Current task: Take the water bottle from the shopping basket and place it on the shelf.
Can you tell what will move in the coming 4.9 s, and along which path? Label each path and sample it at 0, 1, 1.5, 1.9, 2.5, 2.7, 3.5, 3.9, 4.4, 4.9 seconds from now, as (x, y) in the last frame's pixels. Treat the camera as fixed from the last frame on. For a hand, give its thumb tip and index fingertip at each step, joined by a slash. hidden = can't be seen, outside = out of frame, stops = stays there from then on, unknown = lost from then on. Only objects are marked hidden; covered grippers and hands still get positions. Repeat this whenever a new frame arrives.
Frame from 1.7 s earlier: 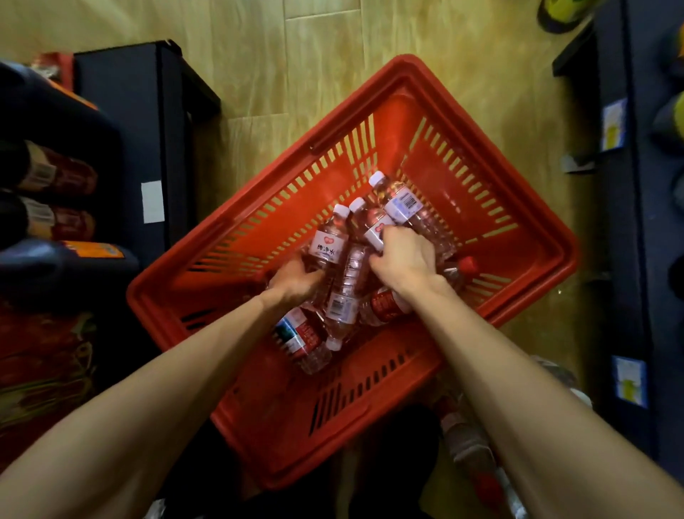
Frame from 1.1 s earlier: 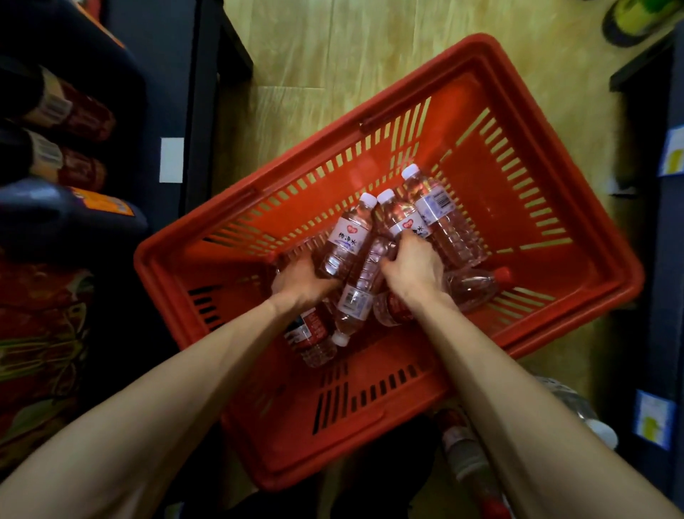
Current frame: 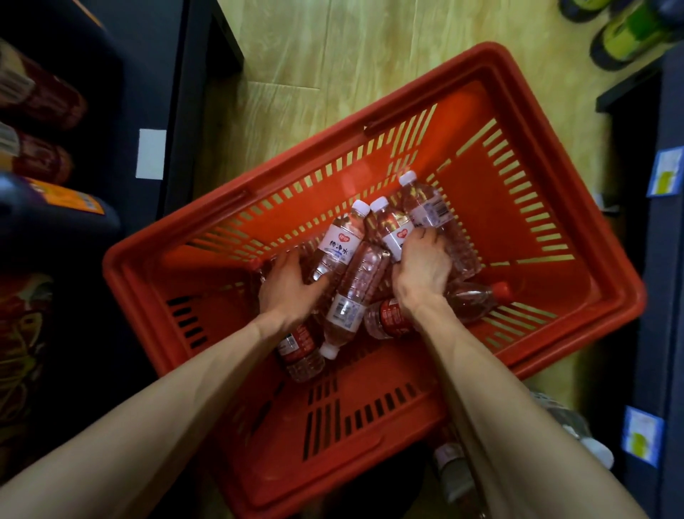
white-capped water bottle: (436, 222) (457, 218) (480, 196) (581, 194) hidden hidden hidden hidden hidden hidden
left hand: (334, 270)/(310, 250) (427, 324)/(409, 299) (412, 346)/(396, 308) (421, 348)/(396, 291) unknown
right hand: (403, 255)/(421, 235) (435, 223)/(469, 222) (462, 209)/(499, 196) (553, 208)/(617, 192) unknown

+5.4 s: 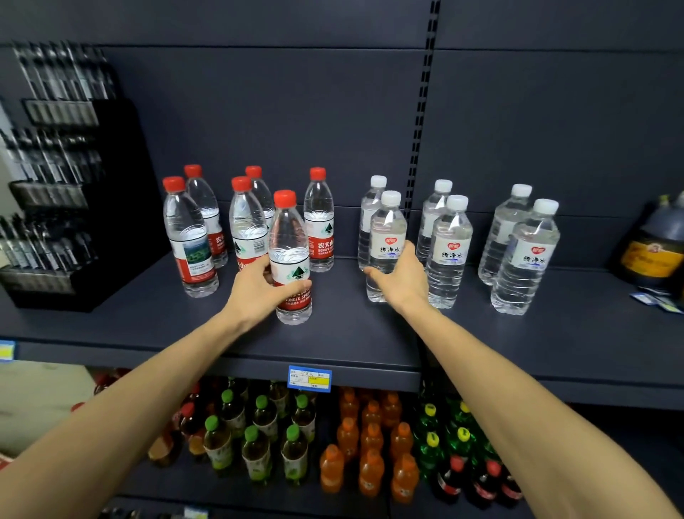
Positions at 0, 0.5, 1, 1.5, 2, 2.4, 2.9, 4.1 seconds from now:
red-capped water bottle: (290, 259) (245, 266) (238, 269) (315, 247) (317, 241) (315, 238) (311, 245) hidden
left hand: (307, 286)/(294, 262) (265, 295)/(251, 270) (193, 280)/(182, 275) (154, 295)/(155, 297) (130, 308)/(134, 310) (107, 313)/(111, 315) (108, 341)/(102, 334) outside
right hand: (365, 269)/(397, 249) (258, 262)/(280, 243) (222, 257)/(240, 257) (296, 237)/(327, 233) (299, 270)/(332, 253) (295, 270)/(333, 255) (215, 288)/(228, 256) outside

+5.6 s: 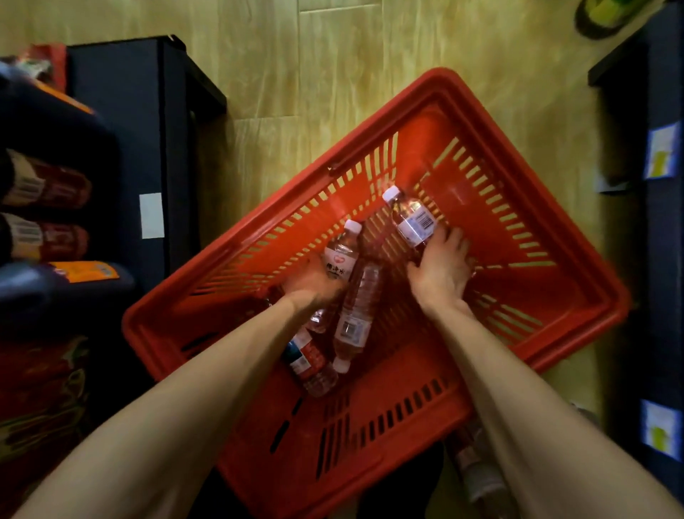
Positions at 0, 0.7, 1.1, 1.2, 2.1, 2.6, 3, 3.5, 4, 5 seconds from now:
white-capped water bottle: (421, 231) (421, 263) (594, 302) outside hidden hidden hidden hidden hidden hidden
white-capped water bottle: (336, 273) (327, 280) (336, 310) (361, 339) hidden hidden hidden hidden hidden hidden
left hand: (358, 272)/(326, 252) (352, 288)/(321, 272) (428, 342)/(330, 289) unknown
right hand: (411, 264)/(441, 230) (398, 287)/(432, 274) (491, 342)/(557, 307) (617, 396)/outside unknown

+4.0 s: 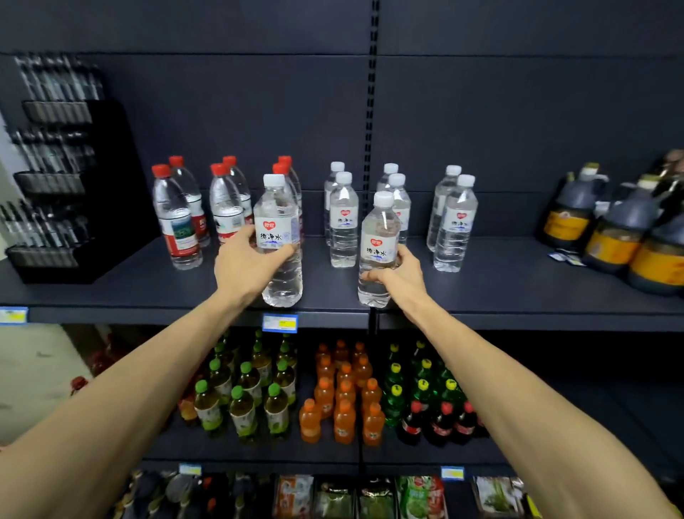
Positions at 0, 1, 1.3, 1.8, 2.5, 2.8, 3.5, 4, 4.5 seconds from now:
white-capped water bottle: (378, 249) (561, 242) (582, 236) (591, 221) (549, 206) (544, 206) (581, 199) stops
white-capped water bottle: (278, 242) (410, 247) (434, 245) (448, 242) (442, 238) (442, 238) (448, 238) (465, 239) (509, 237)
left hand: (295, 244)/(276, 235) (426, 254)/(393, 238) (457, 252)/(417, 236) (469, 252)/(432, 238) (462, 251)/(427, 233) (462, 250)/(426, 231) (465, 244)/(433, 235) (444, 247)/(458, 242) (436, 265)/(440, 268)
right hand: (362, 282)/(377, 256) (462, 275)/(474, 254) (488, 270)/(499, 250) (493, 251)/(511, 238) (480, 237)/(497, 228) (479, 235)/(497, 230) (495, 249)/(503, 239) (451, 266)/(459, 249) (494, 260)/(503, 250)

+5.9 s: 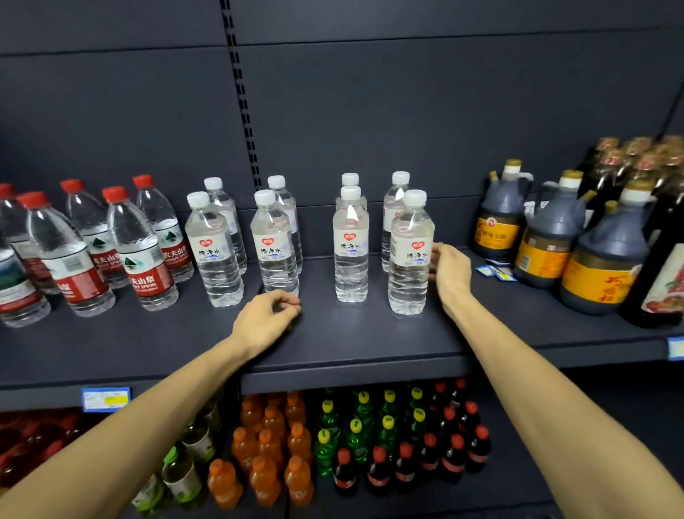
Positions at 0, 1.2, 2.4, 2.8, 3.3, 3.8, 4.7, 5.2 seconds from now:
white-capped water bottle: (410, 254) (404, 246) (363, 285) hidden hidden hidden hidden hidden
left hand: (299, 308)/(299, 308) (249, 307)/(256, 304) (51, 346)/(59, 337) outside outside outside outside outside
right hand: (436, 245)/(422, 250) (386, 261)/(410, 240) (118, 332)/(116, 324) outside outside outside outside outside

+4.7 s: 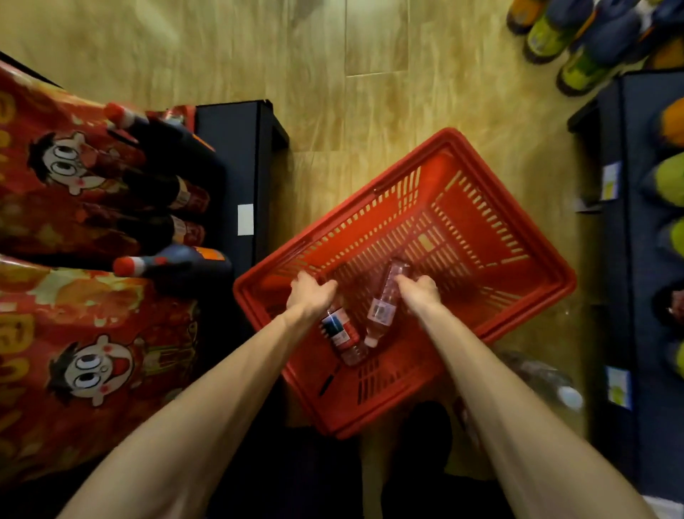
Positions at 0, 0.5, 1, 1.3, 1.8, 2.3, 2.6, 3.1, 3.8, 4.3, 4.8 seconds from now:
white-capped water bottle: (386, 301) (385, 301) (406, 282) (413, 279) (439, 285) hidden hidden hidden hidden hidden hidden
red-capped water bottle with landscape label: (339, 326) (338, 324) (358, 308) (367, 309) (370, 267) hidden hidden hidden hidden hidden hidden
left hand: (334, 281)/(308, 276) (339, 286)/(305, 293) (367, 296)/(348, 275) (379, 314)/(358, 304) (386, 286)/(360, 270) unknown
right hand: (394, 274)/(406, 286) (380, 276)/(406, 280) (394, 268)/(416, 271) (395, 287)/(423, 282) (425, 284)/(448, 291) outside unknown

